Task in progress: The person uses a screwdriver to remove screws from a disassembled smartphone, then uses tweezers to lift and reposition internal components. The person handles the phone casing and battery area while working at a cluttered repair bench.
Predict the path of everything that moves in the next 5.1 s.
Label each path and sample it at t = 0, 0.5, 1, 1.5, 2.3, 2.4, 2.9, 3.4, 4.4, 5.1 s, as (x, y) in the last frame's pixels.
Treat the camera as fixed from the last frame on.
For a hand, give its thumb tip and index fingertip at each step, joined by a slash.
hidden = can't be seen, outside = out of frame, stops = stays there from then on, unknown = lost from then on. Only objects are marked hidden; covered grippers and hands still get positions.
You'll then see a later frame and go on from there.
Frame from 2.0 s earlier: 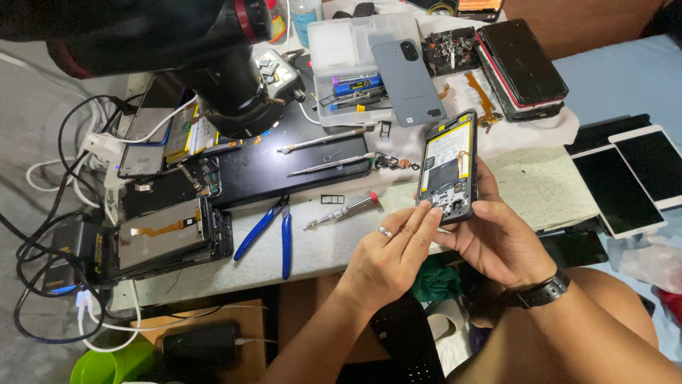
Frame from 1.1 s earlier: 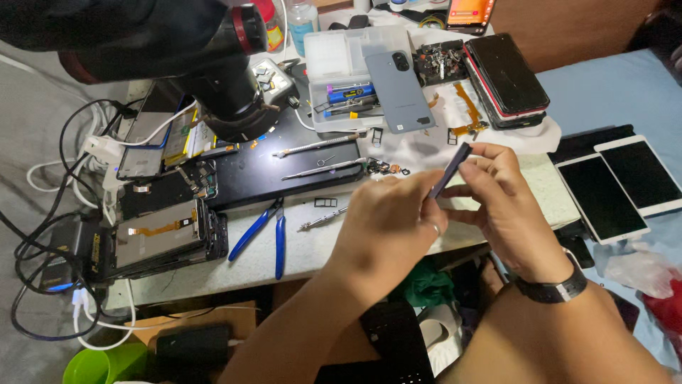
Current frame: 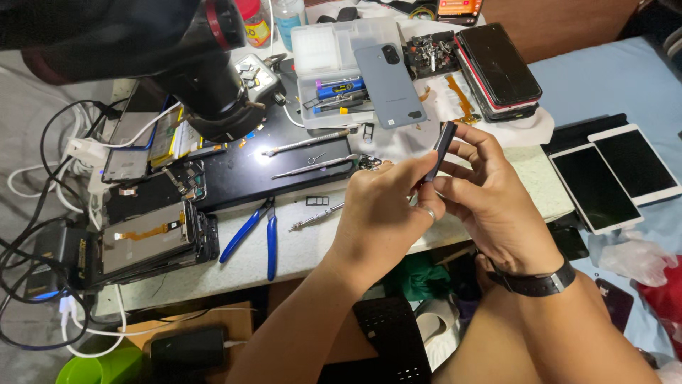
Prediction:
opened smartphone body with yellow-edged battery: (438, 156) (434, 165) (443, 174) (431, 201) (392, 219) (385, 218) (388, 224) stops
gray phone midframe casing: (438, 156) (434, 165) (442, 174) (431, 201) (392, 218) (385, 217) (392, 219) (392, 219) (388, 216) (384, 207)
left hand: (432, 192)/(432, 154) (435, 205)/(430, 154) (424, 233)/(412, 173) (401, 250)/(393, 190) (362, 253)/(357, 193) (364, 252)/(355, 191) (367, 253)/(361, 188) (367, 250)/(360, 185) (366, 255)/(357, 193) (367, 235)/(356, 200)
right hand: (442, 180)/(452, 129) (429, 196)/(452, 125) (485, 176)/(464, 124) (467, 238)/(450, 152) (430, 242)/(409, 179) (436, 230)/(415, 168) (515, 27)/outside (506, 24)/outside (509, 95)/(514, 77) (457, 209)/(441, 181)

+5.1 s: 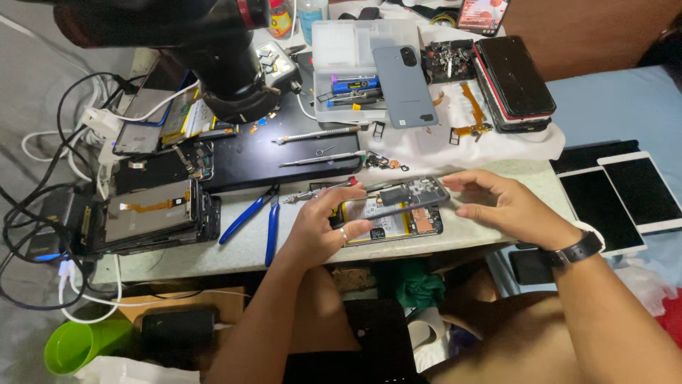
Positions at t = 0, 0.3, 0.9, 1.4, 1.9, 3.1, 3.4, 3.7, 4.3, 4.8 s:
opened smartphone body with yellow-edged battery: (389, 223) (389, 223) (389, 223) (387, 219) (387, 219) (399, 215) (399, 213) (400, 215) stops
gray phone midframe casing: (389, 203) (388, 199) (383, 197) (384, 196) (378, 193) (329, 162) (329, 162) (331, 161) stops
left hand: (370, 227)/(362, 193) (366, 221)/(358, 193) (360, 220)/(357, 189) (360, 224)/(354, 190) (369, 234)/(354, 195) (337, 199)/(319, 182) stops
right hand: (461, 212)/(447, 183) (449, 204)/(442, 187) (427, 197)/(430, 183) (429, 245)/(420, 179) (427, 240)/(427, 182) (439, 222)/(442, 184) (439, 224)/(431, 181) (438, 226)/(435, 185) (434, 208)/(431, 184) (422, 205)/(423, 199)

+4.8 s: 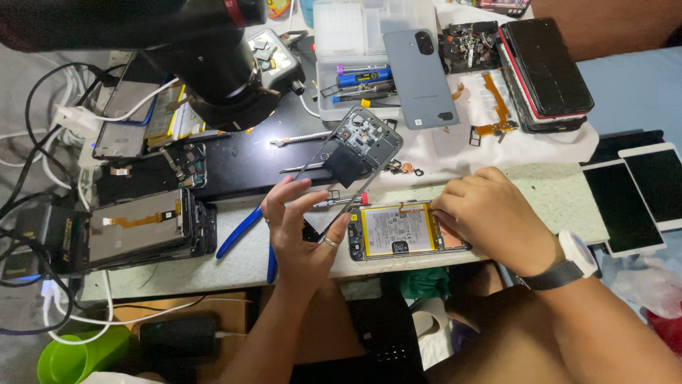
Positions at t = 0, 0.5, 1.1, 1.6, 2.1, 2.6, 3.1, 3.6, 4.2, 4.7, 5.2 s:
gray phone midframe casing: (341, 171) (342, 171) (343, 172) (341, 173) (341, 172) (349, 176) (362, 165) (398, 148) (384, 144) (398, 149) (435, 155)
small button flex cable: (415, 206) (415, 206) (415, 206) (415, 206) (415, 206) (415, 205) (414, 206) (416, 205) (424, 198) (432, 192) (437, 185)
left hand: (348, 216)/(325, 197) (348, 217)/(325, 197) (349, 217)/(326, 196) (348, 218)/(325, 196) (347, 218)/(324, 195) (350, 225)/(333, 208) (344, 219)/(342, 209) (353, 182)/(366, 181) (344, 172)/(357, 174) (369, 173)/(393, 153) (425, 186)/(427, 175)
right hand: (440, 218)/(440, 212) (447, 218)/(448, 217) (449, 222)/(447, 217) (445, 224)/(449, 219) (441, 220)/(439, 213) (438, 216)/(438, 207) (439, 217)/(439, 207) (438, 214)/(440, 207) (445, 207)/(447, 200) (459, 206)/(460, 202) (461, 191)/(461, 183)

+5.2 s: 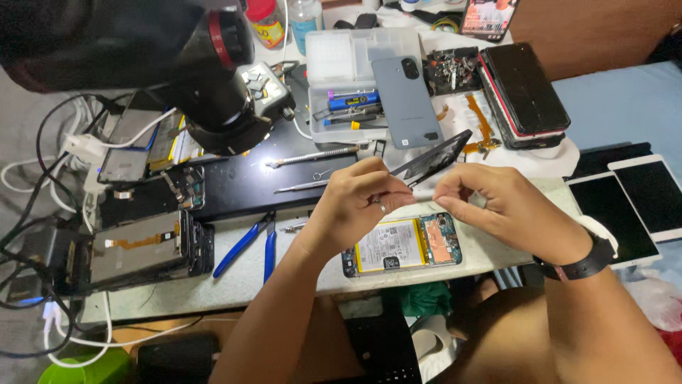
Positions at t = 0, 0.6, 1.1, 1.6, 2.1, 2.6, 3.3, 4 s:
gray phone midframe casing: (416, 172) (420, 147) (418, 124) (429, 120) (412, 132) (415, 134) (411, 137) (410, 162)
small button flex cable: (423, 199) (403, 167) (385, 133) (407, 149) (413, 153) (417, 156) (417, 153) hidden
left hand: (408, 201)/(409, 191) (396, 164)/(396, 163) (375, 143)/(371, 129) (393, 157)/(400, 146) (400, 153)/(402, 141) (395, 159)/(409, 144) (392, 165)/(409, 143) (394, 162)/(402, 154)
right hand: (443, 205)/(444, 197) (461, 150)/(460, 146) (454, 152)/(448, 144) (449, 154)/(441, 145) (430, 163)/(422, 148) (433, 162)/(424, 150) (432, 164)/(426, 144) (432, 152)/(450, 130)

